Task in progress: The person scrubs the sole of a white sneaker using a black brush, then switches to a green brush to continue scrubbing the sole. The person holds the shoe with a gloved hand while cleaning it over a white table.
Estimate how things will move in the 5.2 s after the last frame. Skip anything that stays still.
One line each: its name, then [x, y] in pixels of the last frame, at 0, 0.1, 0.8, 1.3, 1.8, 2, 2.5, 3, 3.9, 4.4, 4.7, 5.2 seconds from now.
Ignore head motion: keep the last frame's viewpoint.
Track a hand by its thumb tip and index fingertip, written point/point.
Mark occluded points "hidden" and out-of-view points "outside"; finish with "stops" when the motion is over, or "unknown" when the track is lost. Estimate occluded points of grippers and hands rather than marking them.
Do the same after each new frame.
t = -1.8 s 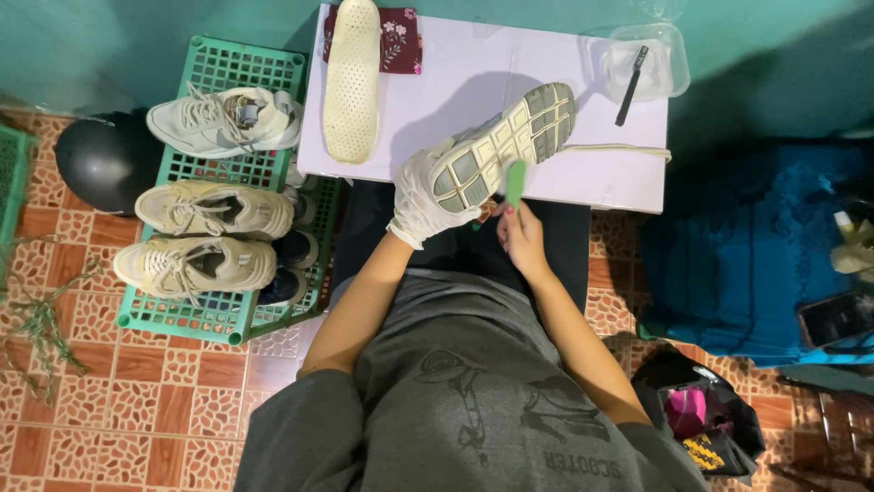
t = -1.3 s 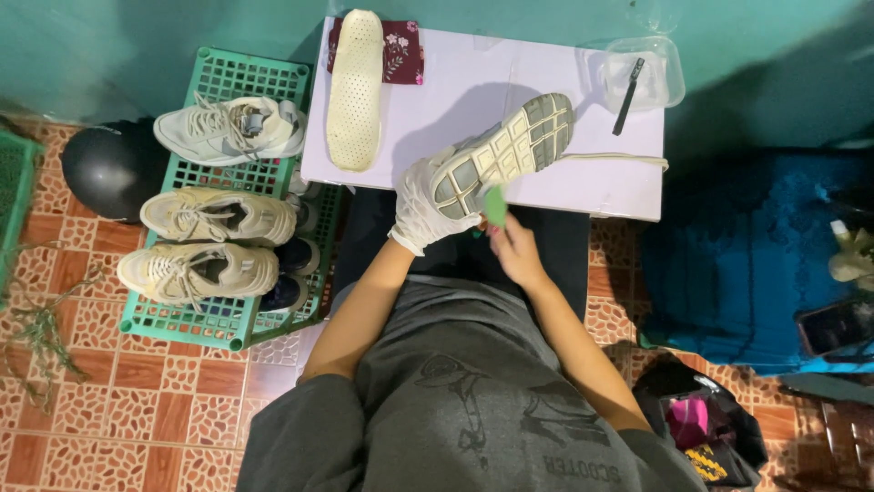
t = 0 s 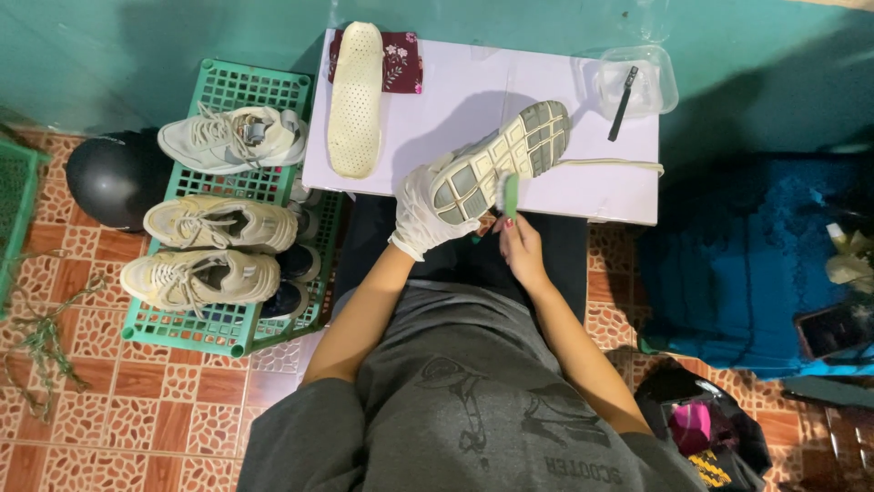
green scrub brush: [509, 197] [502, 204] [498, 208] [493, 211] [512, 197] [491, 213] [510, 198] [487, 218] [496, 210] stops
right hand: [510, 221]/[494, 232] [501, 226]/[490, 236] [497, 226]/[485, 235] [496, 229]/[486, 237] [509, 223]/[492, 233] [496, 229]/[486, 238] [508, 222]/[492, 233] [489, 232]/[481, 239] [495, 229]/[485, 237] stops

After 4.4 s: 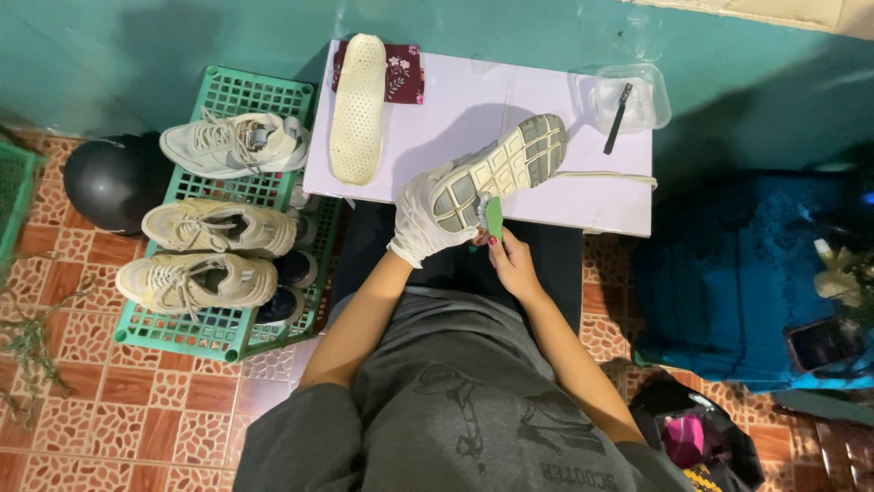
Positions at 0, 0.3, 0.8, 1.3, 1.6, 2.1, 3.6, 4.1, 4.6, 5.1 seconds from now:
green scrub brush: [493, 217] [494, 218] [495, 216] [496, 220] [491, 224] [508, 209] [502, 215] stops

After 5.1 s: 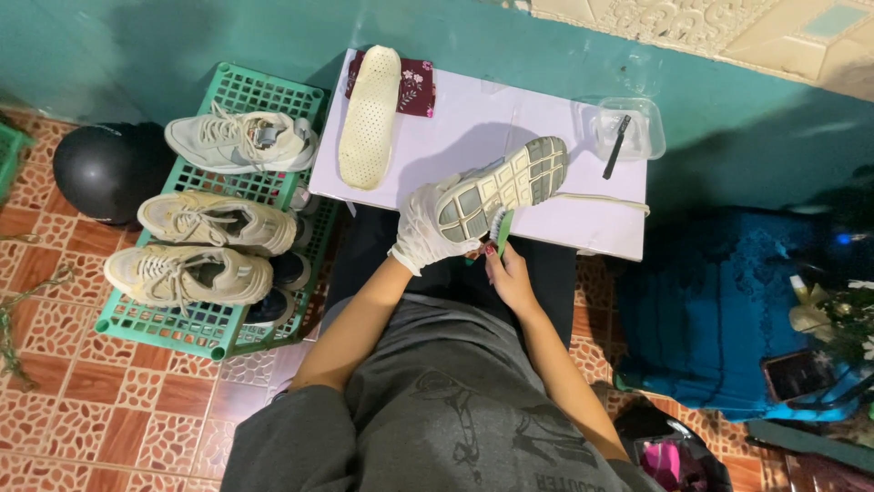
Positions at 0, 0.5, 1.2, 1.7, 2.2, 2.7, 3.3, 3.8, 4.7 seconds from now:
green scrub brush: [503, 231] [503, 232] [500, 232] [487, 240] [491, 238] [498, 235] stops

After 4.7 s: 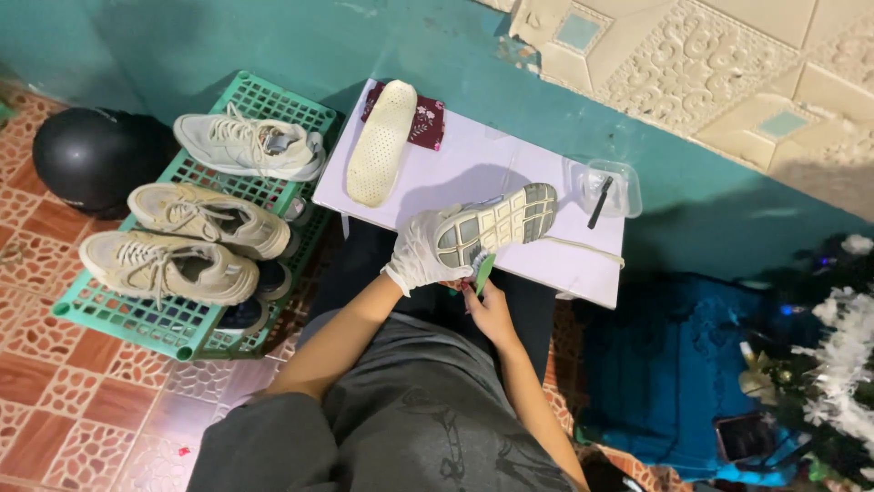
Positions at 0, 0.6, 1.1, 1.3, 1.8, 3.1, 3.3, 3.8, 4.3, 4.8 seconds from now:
green scrub brush: [483, 272] [484, 272] [485, 269] [484, 270] [485, 268] [481, 271] [493, 264] [483, 267] [501, 256] [491, 262]
right hand: [465, 288]/[463, 291] [464, 288]/[463, 290] [466, 286]/[464, 291] [464, 286]/[464, 291] [465, 286]/[463, 287] [464, 286]/[461, 291] [472, 281]/[469, 289] [476, 282]/[469, 285] [490, 274]/[477, 279] [486, 275]/[472, 281]

